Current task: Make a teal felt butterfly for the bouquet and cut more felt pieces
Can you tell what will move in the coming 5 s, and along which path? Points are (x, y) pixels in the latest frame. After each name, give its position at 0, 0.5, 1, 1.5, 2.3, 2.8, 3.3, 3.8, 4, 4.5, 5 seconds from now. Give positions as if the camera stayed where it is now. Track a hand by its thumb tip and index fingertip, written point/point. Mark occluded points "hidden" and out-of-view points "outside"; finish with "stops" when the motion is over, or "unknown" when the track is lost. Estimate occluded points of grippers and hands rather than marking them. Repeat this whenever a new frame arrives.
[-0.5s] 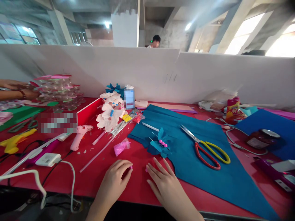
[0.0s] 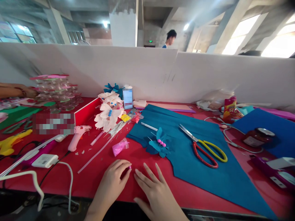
small pink clay ball: (146, 169) (145, 171) (145, 173) (143, 172) (142, 165) (143, 165) (144, 164) (140, 168) stops
left hand: (128, 169)/(132, 165) (128, 169)/(132, 165) (129, 169)/(132, 165) (129, 169)/(132, 166) (129, 169)/(132, 166) (129, 169)/(131, 166) (126, 167)/(130, 162) (125, 165)/(124, 171) (128, 167)/(125, 169) (145, 180)/(146, 188) (136, 174)/(142, 163)
right hand: (138, 196)/(135, 173) (141, 185)/(141, 166) (146, 193)/(140, 173) (145, 183)/(141, 163) (146, 169)/(140, 163) (142, 182)/(133, 169) (142, 181)/(140, 161) (139, 182)/(135, 164) (135, 195)/(129, 172) (148, 189)/(142, 181) (156, 173)/(147, 168)

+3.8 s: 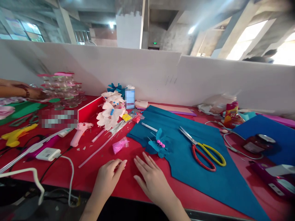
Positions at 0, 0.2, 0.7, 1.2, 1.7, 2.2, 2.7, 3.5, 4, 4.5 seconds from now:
small pink clay ball: (139, 166) (137, 167) (137, 167) (137, 166) (136, 165) (138, 171) (136, 170) (131, 170) (138, 171) hidden
left hand: (125, 162)/(123, 168) (127, 165)/(124, 167) (143, 178)/(144, 186) (135, 172)/(140, 162) (133, 176)/(138, 162) (136, 184)/(145, 169) (135, 179)/(143, 163) (124, 194)/(130, 170) (138, 196)/(143, 171) (127, 189)/(135, 170)
right hand: (137, 179)/(134, 162) (132, 191)/(128, 169) (145, 186)/(140, 178) (154, 172)/(145, 167) (152, 178)/(145, 165) stops

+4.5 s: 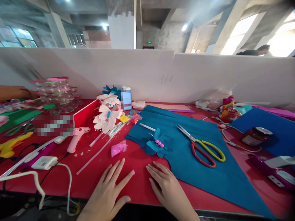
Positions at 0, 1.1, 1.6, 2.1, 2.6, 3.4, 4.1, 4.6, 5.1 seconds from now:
small pink clay ball: hidden (132, 166) (132, 166) (132, 166) (132, 166) (132, 166) (132, 166) (137, 166) (143, 136)
small pink clay ball: hidden hidden hidden hidden (149, 179) (149, 177) (149, 175) (161, 161) (173, 139)
left hand: (127, 192)/(134, 172) (124, 179)/(126, 162) (124, 179)/(124, 162) (123, 178)/(121, 160) (123, 179)/(123, 162) (123, 180)/(124, 164) (124, 177)/(123, 160) (135, 167)/(138, 164) (143, 135)/(143, 134)
right hand: (153, 179)/(144, 167) (150, 169)/(144, 167) (150, 189)/(141, 174) (149, 193)/(147, 168) (149, 202)/(143, 177) (138, 195)/(136, 172) (153, 183)/(150, 169) (162, 165)/(157, 159) (174, 141)/(170, 137)

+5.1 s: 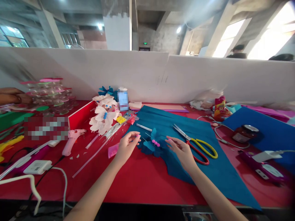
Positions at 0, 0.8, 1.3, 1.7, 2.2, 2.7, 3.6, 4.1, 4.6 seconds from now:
teal felt butterfly: (154, 144) (147, 145) stops
small pink clay ball: (139, 136) (142, 139) (134, 125) (135, 128) (136, 131) (137, 134) (138, 132) hidden hidden
small pink clay ball: (169, 139) (152, 150) (150, 123) (143, 128) (141, 130) stops
left hand: (140, 136)/(140, 134) (143, 141)/(143, 138) (134, 128)/(136, 125) (137, 133)/(139, 132) (137, 134)/(139, 133) (137, 134)/(139, 133) (139, 139)/(140, 132) (138, 138)/(140, 132) (138, 135)/(139, 132)
right hand: (169, 141)/(166, 137) (153, 151)/(149, 150) (149, 124)/(148, 122) (143, 128)/(141, 127) (142, 130)/(139, 129) stops

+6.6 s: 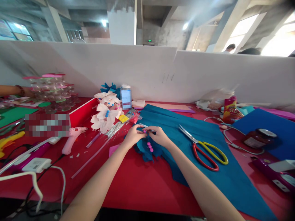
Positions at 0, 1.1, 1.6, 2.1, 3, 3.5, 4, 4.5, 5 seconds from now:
teal felt butterfly: (149, 146) (148, 146) (163, 134) (160, 139) (159, 155) (158, 159) stops
small pink clay ball: hidden hidden hidden (143, 152) (134, 146) (136, 147) (138, 149) stops
small pink clay ball: (145, 131) (143, 132) (163, 121) (160, 126) (149, 139) (147, 142) stops
left hand: (147, 135)/(144, 127) (136, 126)/(134, 121) (146, 157)/(149, 150) (143, 153)/(144, 152) (135, 148)/(134, 145) (137, 149)/(137, 146) (139, 151)/(140, 148) stops
right hand: (150, 132)/(141, 130) (150, 135)/(156, 140) (168, 125)/(176, 132) (166, 132)/(173, 137) (160, 141)/(162, 144) (159, 143)/(161, 146) (157, 143)/(159, 147) stops

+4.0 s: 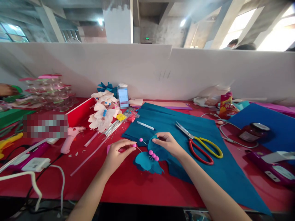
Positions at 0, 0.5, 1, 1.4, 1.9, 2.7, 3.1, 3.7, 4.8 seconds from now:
teal felt butterfly: (153, 155) (153, 155) (153, 155) (153, 154) (153, 154) (152, 153) (149, 152) (144, 146) (141, 139)
small pink clay ball: (135, 145) (135, 145) (135, 146) (136, 147) (137, 147) (136, 146) (135, 143) (136, 131) (141, 124)
small pink clay ball: (141, 140) (141, 140) (141, 140) (141, 141) (140, 141) (140, 139) (139, 137) (142, 129) (148, 126)
left hand: (135, 147)/(137, 144) (135, 147)/(137, 145) (136, 147)/(138, 144) (136, 148)/(139, 146) (136, 149)/(140, 146) (135, 148)/(136, 136) (135, 146)/(135, 139) (131, 142)/(130, 135) (141, 142)/(128, 127)

